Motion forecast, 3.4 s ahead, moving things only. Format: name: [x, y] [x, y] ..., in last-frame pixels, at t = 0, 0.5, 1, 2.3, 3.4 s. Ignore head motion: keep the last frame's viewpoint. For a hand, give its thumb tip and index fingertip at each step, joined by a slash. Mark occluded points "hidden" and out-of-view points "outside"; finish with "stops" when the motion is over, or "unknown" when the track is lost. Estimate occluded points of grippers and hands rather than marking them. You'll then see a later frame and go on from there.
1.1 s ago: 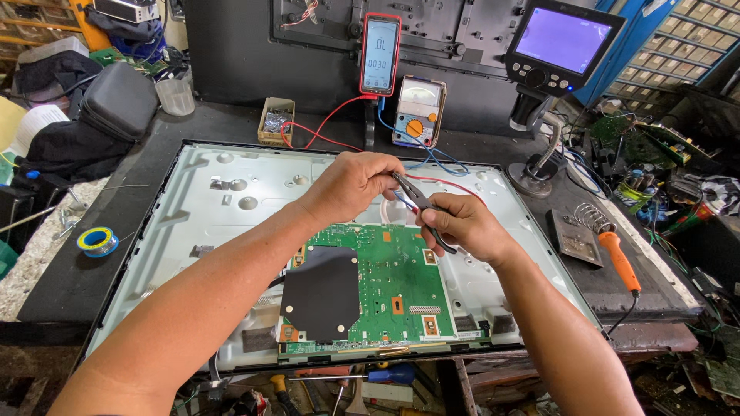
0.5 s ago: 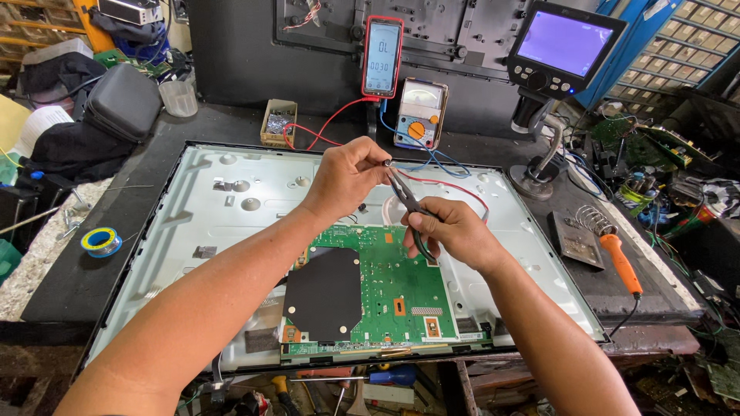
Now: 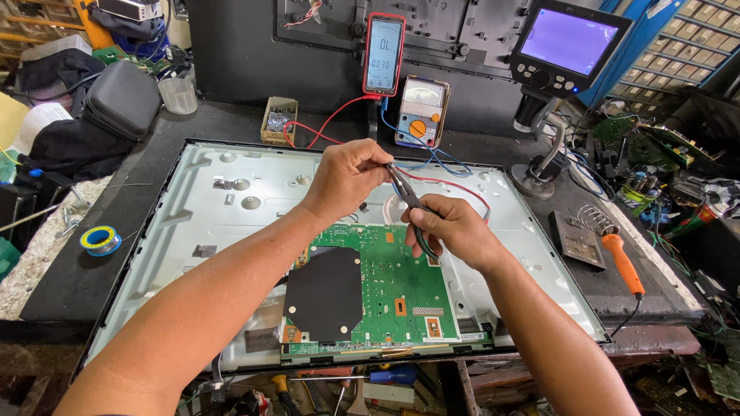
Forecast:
dark-handled needle-nose pliers: [414, 209] [417, 212] [423, 212] [507, 226] [506, 234]
small electronic component with wire leads: [388, 165] [391, 169] [396, 172] [355, 178] [327, 180]
left hand: [392, 170]/[392, 160] [395, 174]/[398, 164] [399, 181]/[405, 174] [355, 184]/[363, 182] [325, 185]/[326, 183]
right hand: [410, 210]/[406, 224] [413, 215]/[409, 228] [421, 213]/[416, 225] [507, 233]/[513, 222] [366, 209]/[366, 206]

